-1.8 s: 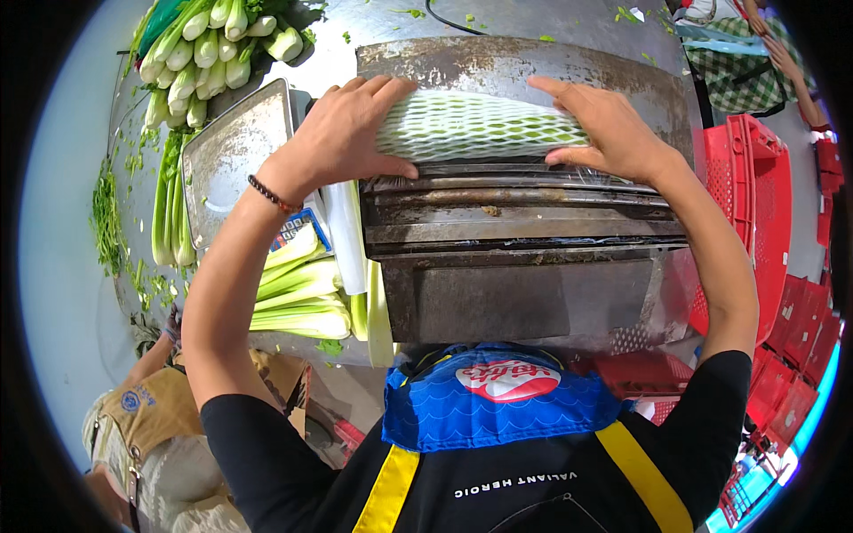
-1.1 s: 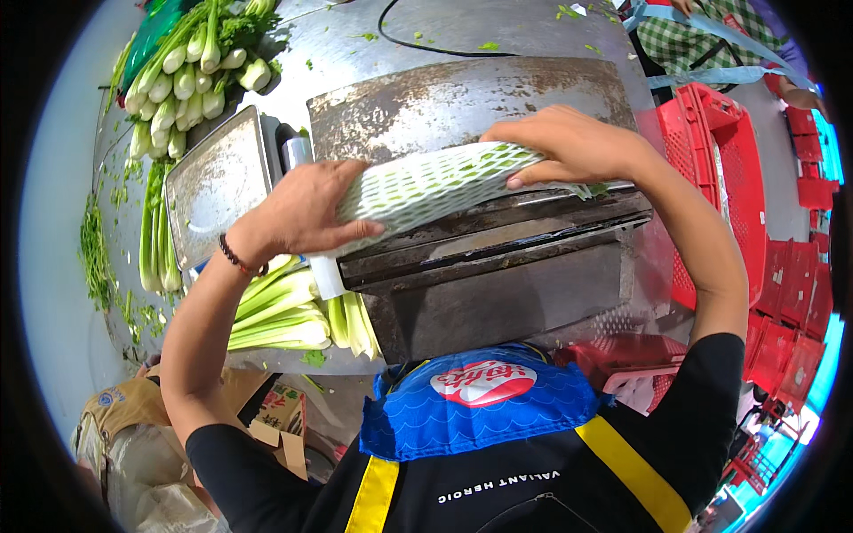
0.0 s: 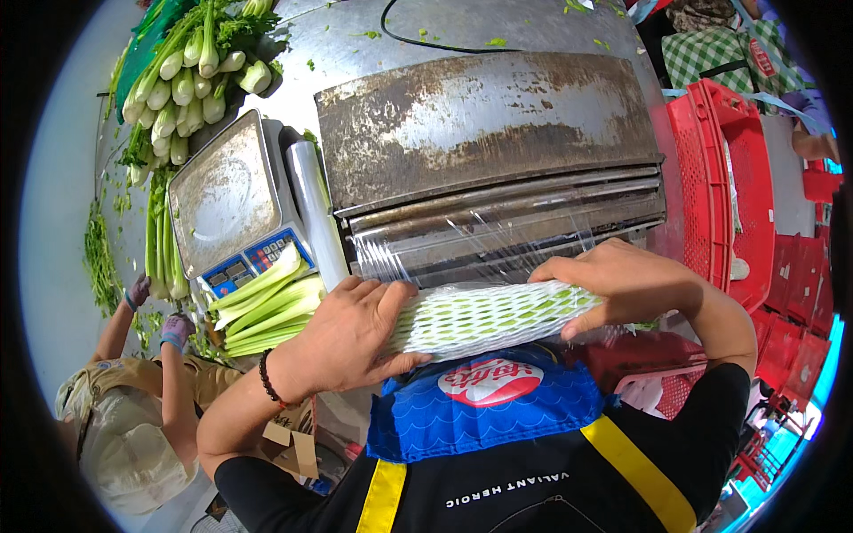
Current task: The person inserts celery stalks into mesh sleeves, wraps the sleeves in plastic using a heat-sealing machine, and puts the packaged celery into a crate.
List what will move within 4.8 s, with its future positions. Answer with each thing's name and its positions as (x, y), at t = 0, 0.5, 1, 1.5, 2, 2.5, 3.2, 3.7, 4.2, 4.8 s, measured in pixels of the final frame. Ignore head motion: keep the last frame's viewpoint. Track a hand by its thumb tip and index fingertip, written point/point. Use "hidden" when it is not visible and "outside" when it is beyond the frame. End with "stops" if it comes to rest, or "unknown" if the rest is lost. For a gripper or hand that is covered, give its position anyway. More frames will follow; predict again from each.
celery bunch in white mesh sleeve: (490, 317) (490, 340) (507, 349) (510, 336) (484, 288) (480, 281) (479, 288) (484, 306) (489, 343) (696, 202)
clear plastic wrap sheet: (473, 251) (468, 289) (492, 303) (459, 286) (477, 266) hidden hidden hidden hidden hidden
left hand: (421, 358)/(410, 292) (424, 352)/(414, 339) (440, 394)/(484, 342) (459, 384)/(486, 322) (437, 307)/(447, 270) (439, 326)/(449, 269) (449, 332)/(430, 283) (451, 342)/(416, 301) (464, 358)/(436, 327) (534, 352)/(559, 331)
right hand: (567, 336)/(543, 281) (573, 363)/(541, 301) (577, 390)/(538, 343) (566, 349)/(533, 313) (522, 321)/(502, 288) (518, 297)/(494, 272) (512, 308)/(497, 279) (507, 300)/(511, 315) (533, 357)/(508, 326) (677, 229)/(688, 210)

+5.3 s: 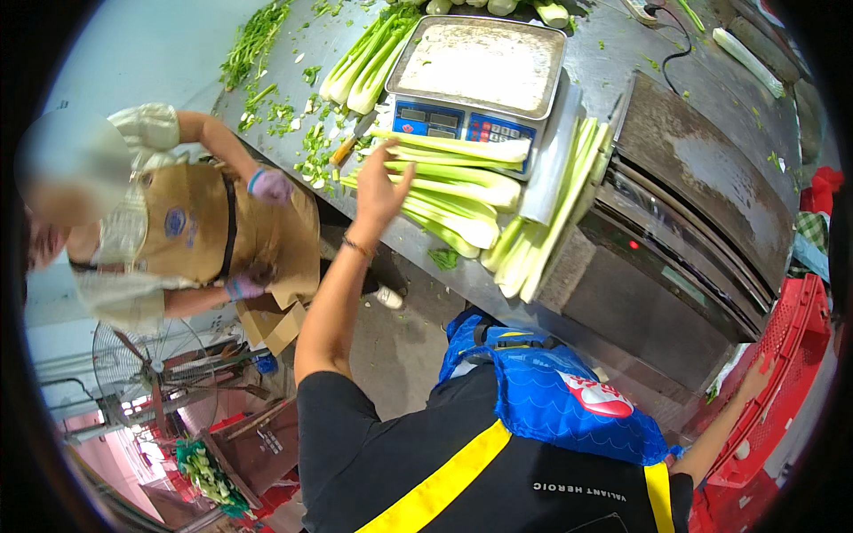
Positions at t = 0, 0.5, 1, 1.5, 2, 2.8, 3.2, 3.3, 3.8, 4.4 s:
leafy celery bunch: (376, 67) (391, 65) (367, 31) (473, 32) (480, 47) (480, 47) (480, 47) (480, 47) (480, 47) (449, 49)
white foam mesh sleeve: hidden hidden hidden (616, 503) (636, 527) (429, 244) (464, 243) (440, 239) (365, 192) (374, 167)
left hand: (415, 165)/(400, 143) (384, 110)/(356, 104) (320, 73)/(335, 76) (448, 83)/(419, 48) (442, 100)/(429, 64) (380, 279)/(385, 269) (365, 249)/(391, 237) (335, 236)/(376, 219) (315, 187)/(340, 165) (344, 172)/(352, 150)
right hand: (762, 357)/(772, 359) (683, 474)/(691, 470) (650, 449)/(658, 441) (613, 496)/(614, 497) (658, 504)/(663, 511) (465, 276)/(463, 260) (567, 204)/(547, 205) (552, 207)/(537, 207) (502, 173)/(506, 176) (437, 58)/(447, 56)

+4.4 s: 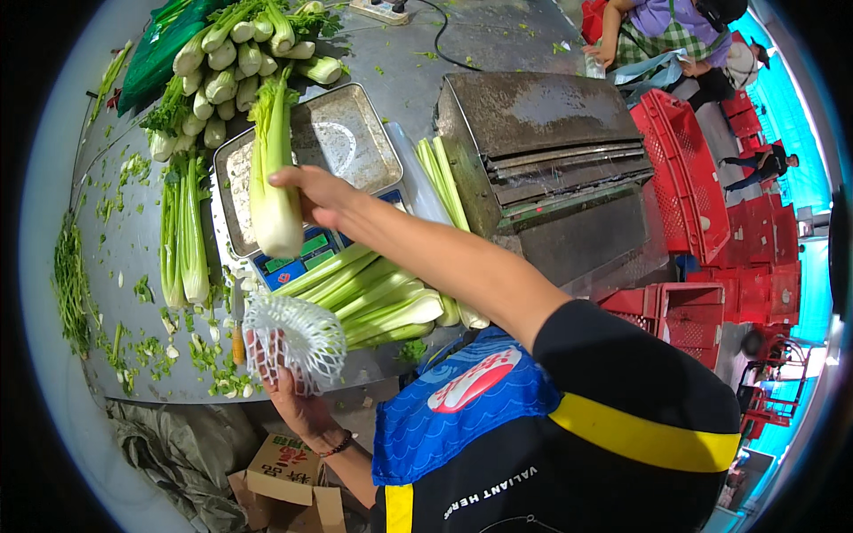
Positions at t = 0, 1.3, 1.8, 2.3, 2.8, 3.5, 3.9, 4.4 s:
leafy celery bunch: (275, 173) (581, 251) (587, 254) (519, 242) (358, 326) (315, 137) (302, 173) (302, 177)
white foam mesh sleeve: (296, 341) (498, 313) (513, 292) (497, 289) (418, 345) (338, 170) (302, 173) (299, 179)
left hand: (281, 369)/(259, 342) (519, 367)/(494, 357) (532, 359)/(513, 353) (479, 383)/(429, 293) (391, 360)/(372, 314) (288, 207)/(275, 180) (332, 186)/(306, 133) (430, 307)/(417, 284)
right hand: (270, 191)/(267, 182) (539, 279)/(542, 239) (511, 296)/(510, 252) (497, 300)/(478, 276) (503, 327)/(490, 305) (445, 230)/(429, 195) (477, 308)/(471, 285) (489, 300)/(482, 291)

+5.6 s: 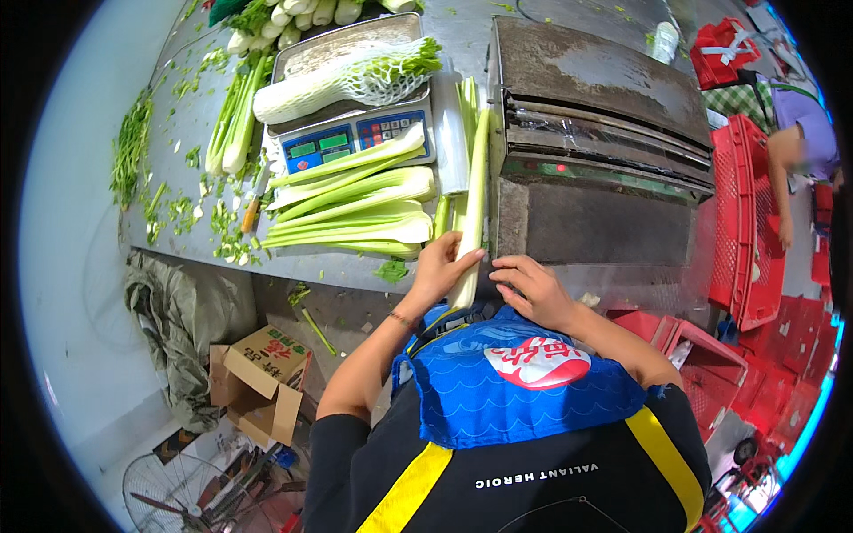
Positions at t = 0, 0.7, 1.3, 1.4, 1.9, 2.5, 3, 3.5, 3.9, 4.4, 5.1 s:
leafy celery bunch: (344, 83) (348, 84) (288, 207) (263, 223) (297, 259) (324, 255) (352, 202) (381, 199) (375, 187) (366, 199) (374, 218)
white foam mesh sleeve: (341, 84) (346, 85) (287, 208) (260, 224) (295, 259) (322, 253) (350, 200) (379, 198) (373, 187) (366, 199) (375, 218)
pale single celery stalk: (475, 213) (484, 155) stops
green single celery stalk: hidden hidden hidden hidden (447, 220) (445, 217) (458, 191) (497, 127) (444, 69) (368, 62) (429, 89)
left hand: (483, 250)/(472, 242) (341, 147)/(346, 139) (215, 197)/(239, 164) (183, 217)/(205, 183) (221, 216)/(260, 188) (259, 207)/(303, 188) (276, 162)/(319, 146) (307, 162)/(343, 154) (316, 169)/(336, 172) (344, 191)/(297, 182) (341, 202)/(314, 201)
right hand: (502, 290)/(497, 276) (376, 102)/(350, 63) (433, 256)/(404, 211) (452, 251)/(445, 202) (440, 250)/(455, 237) (462, 240)/(438, 244) (463, 267)/(471, 246) (510, 230)/(507, 184) (454, 149)/(402, 101) (404, 152)/(377, 145) (443, 144)/(424, 134)

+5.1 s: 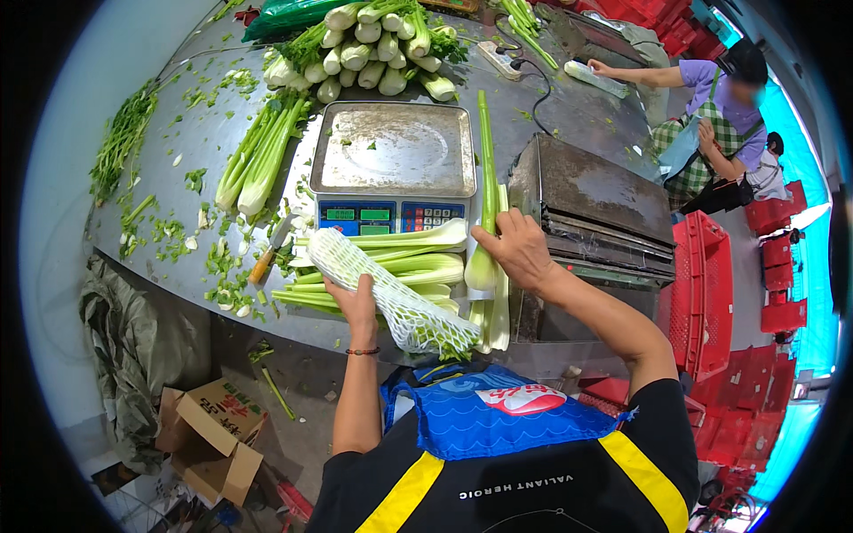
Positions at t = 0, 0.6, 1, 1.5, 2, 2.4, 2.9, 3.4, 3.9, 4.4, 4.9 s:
leafy celery bunch: (391, 294) (348, 333) (360, 396) (404, 449) (410, 505) (335, 527) (645, 233) (587, 196) (594, 199) stops
white foam mesh sleeve: (391, 294) (351, 332) (364, 395) (407, 446) (411, 503) (337, 526) (642, 231) (585, 196) (592, 201) stops
green single celery stalk: (488, 193) (447, 134) (358, 289) (378, 396) hidden hidden hidden hidden hidden hidden hidden
clear plastic wrap sheet: hidden hidden hidden hidden hidden hidden (606, 257) (579, 249) (590, 248) (594, 249) (592, 191)
left hand: (364, 275)/(329, 268) (322, 340)/(297, 325) (326, 417)/(323, 406) (385, 474)/(382, 461) (405, 529)/(396, 512) outside (568, 284)/(559, 266) (531, 231)/(522, 236) (538, 232)/(536, 237) (545, 229)/(548, 231) (572, 159)/(574, 154)
right hand: (491, 242)/(478, 231) (523, 199)/(505, 136) (380, 251)/(379, 233) (363, 393)/(346, 379) unknown

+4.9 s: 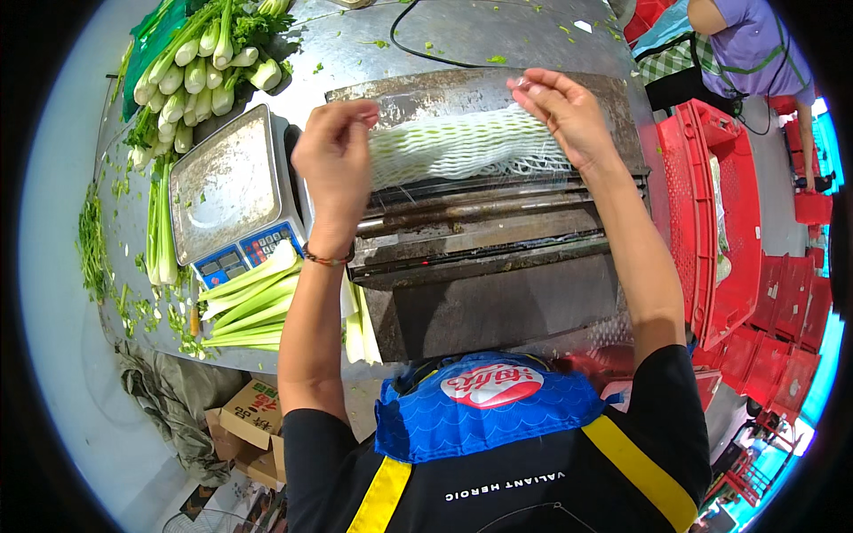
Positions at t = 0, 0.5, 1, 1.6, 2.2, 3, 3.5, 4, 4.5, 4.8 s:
leafy celery bunch: (453, 147) (459, 150) (443, 153) (495, 300) (491, 335) (472, 302) (458, 355) (685, 275) (652, 202) (659, 204)
white foam mesh sleeve: (456, 147) (464, 150) (446, 151) (495, 300) (491, 335) (472, 301) (458, 355) (685, 276) (652, 202) (659, 204)
clear plastic wrap sheet: (450, 133) (501, 163) (461, 175) (481, 251) (447, 277) (470, 298) (464, 361) (682, 266) (650, 199) (659, 200)
left hand: (360, 118)/(366, 106) (443, 185)/(414, 145) (439, 182)/(401, 145) (449, 355)/(436, 278) (438, 376)/(430, 314) (440, 328)/(430, 280) (414, 335)/(404, 339) (643, 369)/(688, 323) (481, 355)/(484, 343) (309, 359)/(307, 349)
right hand: (533, 89)/(527, 76) (543, 86)/(541, 79) (497, 181)/(462, 112) (546, 325)/(496, 275) (553, 356)/(499, 295) (515, 321)/(489, 282) (507, 380)/(469, 332) (680, 345)/(661, 310) (647, 214)/(666, 200) (661, 216)/(676, 205)

